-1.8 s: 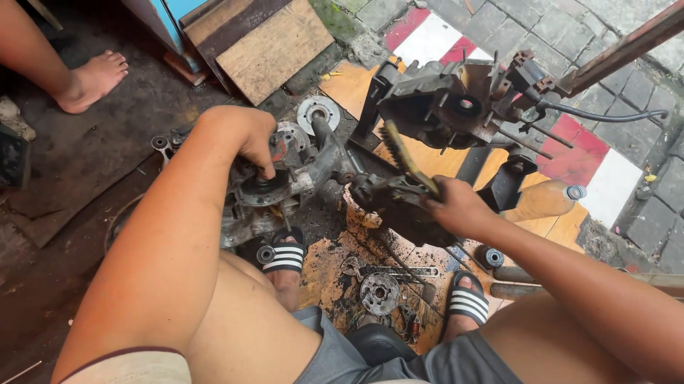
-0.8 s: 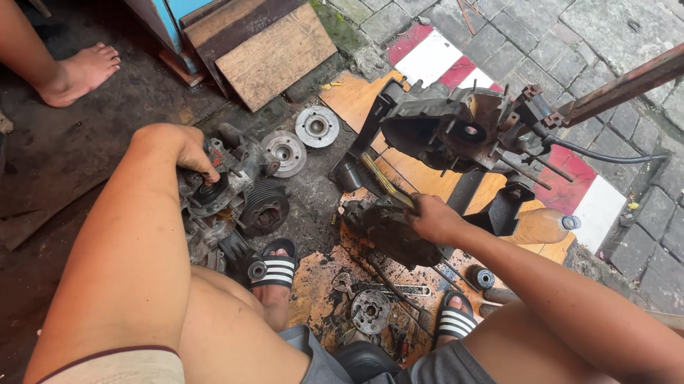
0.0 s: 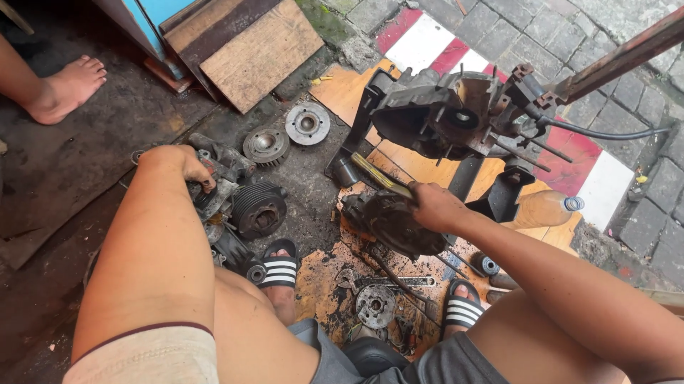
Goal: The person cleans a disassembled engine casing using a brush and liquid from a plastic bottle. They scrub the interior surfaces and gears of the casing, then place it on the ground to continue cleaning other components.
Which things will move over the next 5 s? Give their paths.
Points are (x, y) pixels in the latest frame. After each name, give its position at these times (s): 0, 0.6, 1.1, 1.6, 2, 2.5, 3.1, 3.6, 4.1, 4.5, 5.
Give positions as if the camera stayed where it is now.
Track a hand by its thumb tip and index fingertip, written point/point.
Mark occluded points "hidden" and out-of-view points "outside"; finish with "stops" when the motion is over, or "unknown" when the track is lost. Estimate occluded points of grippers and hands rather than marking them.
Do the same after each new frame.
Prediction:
engine casing half with gear and studs: (395, 221) (404, 227) (407, 235) (410, 246) (404, 236) (407, 237) (414, 242) (412, 222) (407, 215) (398, 226) (390, 237)
yellow-handled brush: (382, 177) (389, 178) (386, 189) (412, 212) (408, 211) (408, 212) (414, 207) (409, 197) (475, 153) (464, 182) (443, 209)
small metal sleeve: (342, 172) (342, 172) (342, 170) (342, 169) (347, 179) (331, 181) stops
left hand: (211, 197)/(191, 176) (280, 128)/(259, 113) (332, 168)/(322, 160) (350, 173)/(324, 162) (355, 192)/(335, 178) (332, 198)/(318, 176) (342, 246)/(333, 216) (346, 213)/(347, 226) (329, 172)/(350, 174) (327, 164)/(336, 177) (336, 184)/(330, 199)
right hand: (409, 206)/(410, 199) (413, 206)/(414, 201) (412, 222)/(412, 213) (439, 245)/(438, 229) (435, 236)/(433, 227) (437, 237)/(437, 230) (436, 234)/(436, 228) (430, 233)/(431, 228) (467, 208)/(471, 206) (466, 226)/(466, 226) (455, 240)/(459, 243)

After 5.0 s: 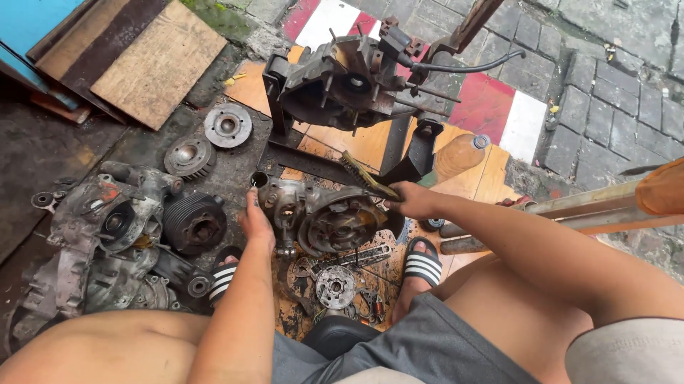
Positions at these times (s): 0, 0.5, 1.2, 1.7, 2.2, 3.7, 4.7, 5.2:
engine casing half with gear and studs: (326, 219) (328, 211) (372, 219) (364, 201) (368, 213) (331, 225) (334, 234) (332, 237)
yellow-handled brush: (369, 178) (367, 168) (366, 147) (363, 168) (387, 149) (345, 172) (350, 184) (344, 176)
left hand: (259, 181)/(262, 196) (263, 186)/(269, 192) (333, 190)/(335, 206) (355, 178)/(346, 191) (359, 151)/(345, 143) (313, 217)/(304, 210) (310, 220)/(306, 210) (310, 223)/(299, 212)
right hand: (386, 205)/(392, 206) (384, 189)/(389, 191) (378, 203)/(374, 187) (356, 228)/(366, 218) (345, 212)/(358, 205) (385, 174)/(360, 170) (375, 194)/(366, 186) (364, 186)/(357, 179)

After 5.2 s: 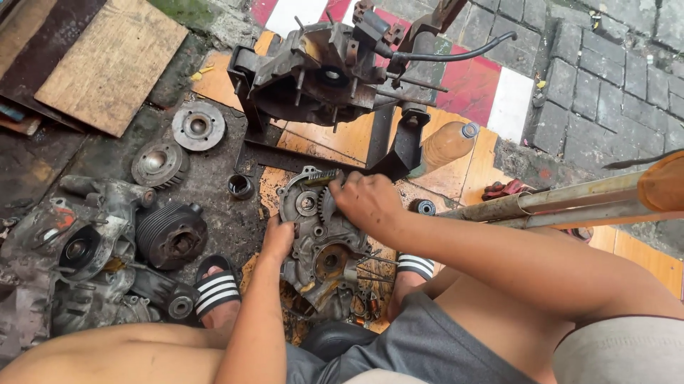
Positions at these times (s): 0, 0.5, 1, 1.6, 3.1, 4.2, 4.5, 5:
yellow-handled brush: (329, 178) (331, 193) (330, 198) (343, 195) (272, 218) (278, 214) (278, 212) (277, 224)
left hand: (297, 227)/(285, 215) (294, 226)/(283, 217) (295, 230)/(282, 220) (295, 236)/(286, 231) (281, 232)/(278, 236) (280, 233)/(283, 235) stops
right hand: (351, 188)/(343, 180) (359, 196)/(352, 188) (362, 211)/(354, 195) (373, 206)/(374, 198) (275, 233)/(275, 230) (283, 230)/(283, 226) (275, 234)/(278, 229) (286, 247)/(288, 236)

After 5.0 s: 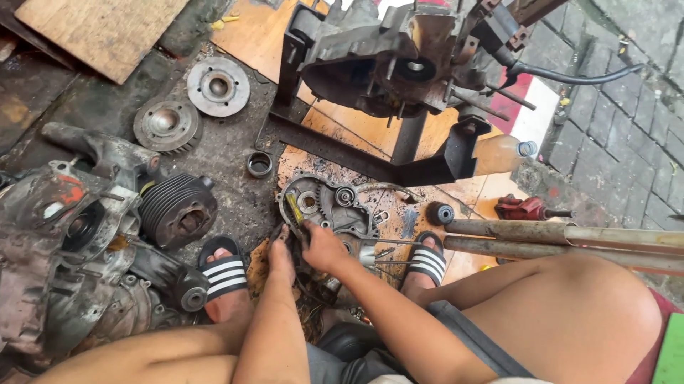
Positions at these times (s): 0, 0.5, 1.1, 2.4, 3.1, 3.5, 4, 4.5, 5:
yellow-handled brush: (296, 213) (303, 221) (319, 231) (339, 202) (307, 231) (290, 233) (297, 236) (304, 233) (303, 231)
clear plastic bottle: (500, 155) (500, 155) (500, 155) (500, 155) (500, 155) (524, 148) (632, 143) (401, 239) (396, 227)
left hand: (289, 221)/(289, 225) (292, 214)/(290, 222) (286, 216)/(282, 219) (322, 204)/(314, 201) (295, 207)/(298, 216) (269, 221)/(270, 229) (274, 217)/(283, 224) (297, 208)/(286, 216) (292, 212)/(293, 221)
right hand: (305, 241)/(305, 228) (311, 253)/(310, 236) (338, 254)/(334, 239) (351, 228)/(349, 213) (446, 170)/(491, 186) (501, 152)/(551, 138) (595, 149)/outside (402, 261)/(380, 211) (401, 243)/(375, 205)

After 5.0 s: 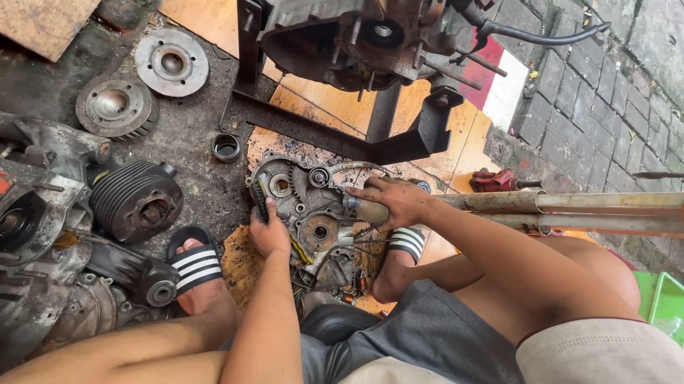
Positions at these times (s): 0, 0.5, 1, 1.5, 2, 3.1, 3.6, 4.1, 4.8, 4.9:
clear plastic bottle: (374, 210) (370, 209) (369, 207) (369, 207) (370, 208) (368, 207) (368, 207) (369, 207) (425, 182) (434, 181)
right hand: (380, 227)/(352, 190) (377, 226)/(346, 193) (374, 222)/(343, 188) (375, 223)/(344, 189) (376, 223)/(344, 190) (374, 223)/(342, 190) (374, 223)/(342, 189) (376, 223)/(344, 188) (411, 190)/(429, 144) (417, 183)/(442, 143)

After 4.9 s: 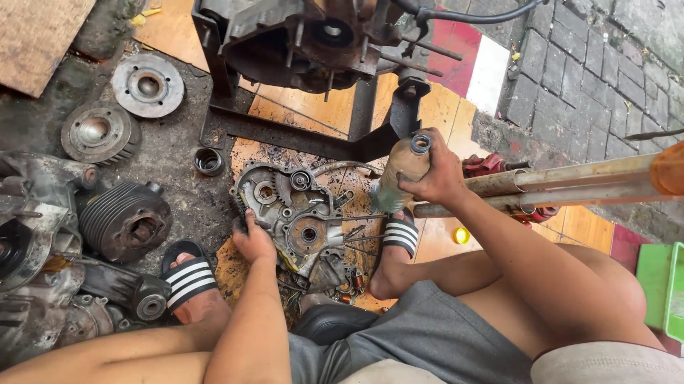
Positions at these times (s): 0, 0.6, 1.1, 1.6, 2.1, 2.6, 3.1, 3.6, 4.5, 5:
yellow-handled brush: (261, 230) (256, 231) (270, 221) (289, 186) (276, 223) (262, 218) (260, 197) (261, 214) (258, 208) (258, 199)
clear plastic bottle: (404, 173) (459, 131) (446, 123) (444, 118) stops
left hand: (244, 215)/(249, 223) (225, 227)/(227, 230) (247, 204)/(256, 207) (271, 167)/(276, 167) (226, 203)/(217, 214) (257, 225)/(260, 228) (254, 223)/(257, 228) (252, 221)/(256, 224) (251, 228)/(253, 230) (250, 225)/(260, 227)
right hand: (395, 178)/(414, 137) (454, 121)/(494, 102) (445, 110)/(477, 103) (339, 199)/(331, 174) (291, 239)/(290, 229) (283, 252)/(279, 229) (274, 228)/(271, 206) (279, 253)/(274, 227) (276, 239)/(273, 220) (276, 233)/(269, 210)

